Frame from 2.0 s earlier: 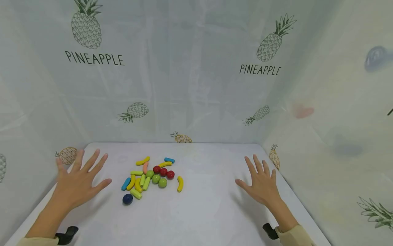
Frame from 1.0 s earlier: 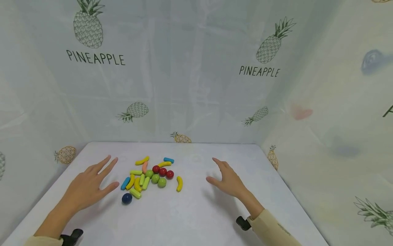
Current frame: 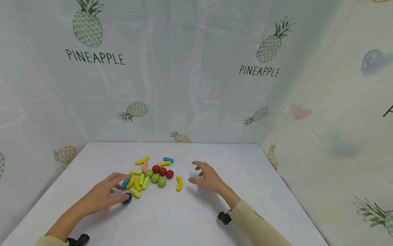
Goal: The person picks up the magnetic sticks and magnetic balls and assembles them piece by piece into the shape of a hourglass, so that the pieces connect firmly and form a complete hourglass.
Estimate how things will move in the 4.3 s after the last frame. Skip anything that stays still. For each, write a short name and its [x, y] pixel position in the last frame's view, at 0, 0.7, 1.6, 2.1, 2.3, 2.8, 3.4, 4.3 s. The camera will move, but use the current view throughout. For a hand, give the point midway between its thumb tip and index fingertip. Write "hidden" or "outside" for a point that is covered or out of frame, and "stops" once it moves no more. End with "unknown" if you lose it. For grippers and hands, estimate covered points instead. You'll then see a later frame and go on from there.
curved yellow magnetic stick: [180, 183] [180, 183] [179, 183] [179, 183] [179, 183] [179, 183] [182, 184] [197, 183]
left hand: [129, 189] [130, 198] [128, 203] stops
right hand: [190, 173] [181, 178] [178, 183] [176, 183] [176, 183] [176, 182] [181, 185] [196, 184]

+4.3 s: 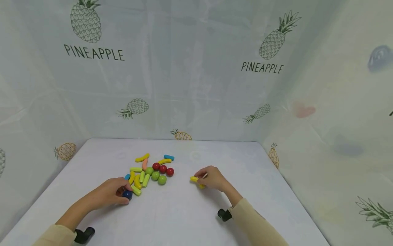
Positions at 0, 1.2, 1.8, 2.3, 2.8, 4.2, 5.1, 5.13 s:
curved yellow magnetic stick: [198, 182] [212, 183] [212, 183] [212, 183] [211, 183] [207, 184] [206, 188] [206, 188]
dark blue magnetic ball: [128, 195] [134, 190] [158, 183] [175, 181] [187, 179] [196, 178] stops
left hand: [128, 201] [136, 195] [160, 188] [178, 185] [190, 182] [199, 182] stops
right hand: [197, 182] [211, 183] [211, 183] [212, 184] [210, 183] [206, 183] stops

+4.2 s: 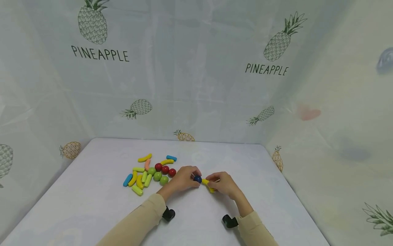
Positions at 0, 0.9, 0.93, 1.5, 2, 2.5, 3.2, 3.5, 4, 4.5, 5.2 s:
left hand: [201, 183] [201, 182] [201, 182] [200, 182] [199, 182] [182, 169] [158, 164] [163, 162] [167, 162] stops

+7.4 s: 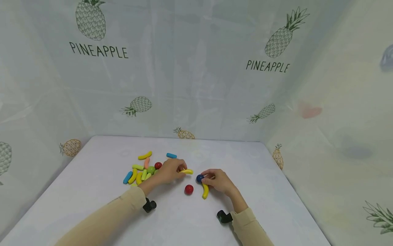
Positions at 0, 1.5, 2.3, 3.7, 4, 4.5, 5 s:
dark blue magnetic ball: [200, 179] [204, 182] [209, 183] stops
curved yellow magnetic stick: [187, 172] [197, 174] [199, 174] stops
red magnetic ball: [189, 189] [189, 189] [189, 189] [189, 189] [188, 189] [188, 186] [188, 180]
left hand: [186, 175] [195, 176] [197, 177] [189, 191] [192, 192] [191, 189] [191, 183]

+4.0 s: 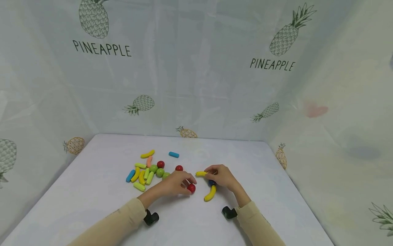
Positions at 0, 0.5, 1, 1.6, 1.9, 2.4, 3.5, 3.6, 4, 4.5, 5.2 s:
curved yellow magnetic stick: [212, 194] [212, 194] [212, 194] [210, 195] [211, 195] [210, 197] [208, 200] stops
curved yellow magnetic stick: [203, 174] [203, 174] [203, 173] [202, 174] [202, 174] [202, 176] [207, 178] stops
red magnetic ball: [191, 189] [191, 185] [191, 180] [192, 177] [192, 177] [192, 178] [197, 176] stops
left hand: [194, 191] [193, 188] [193, 182] [194, 180] [195, 179] [194, 180] [199, 177] [199, 177] [199, 177] [190, 171] [170, 167]

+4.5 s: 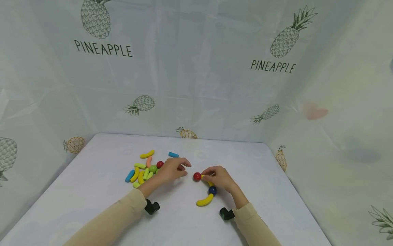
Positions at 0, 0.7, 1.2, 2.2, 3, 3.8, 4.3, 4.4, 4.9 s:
curved yellow magnetic stick: [148, 155] [148, 155] [148, 155] [149, 154] [149, 153] [154, 151] [171, 163] [175, 167] [190, 176]
left hand: [189, 172] [170, 168] [148, 160] [148, 158] [147, 156] [151, 153] [169, 166] [174, 169] [189, 178]

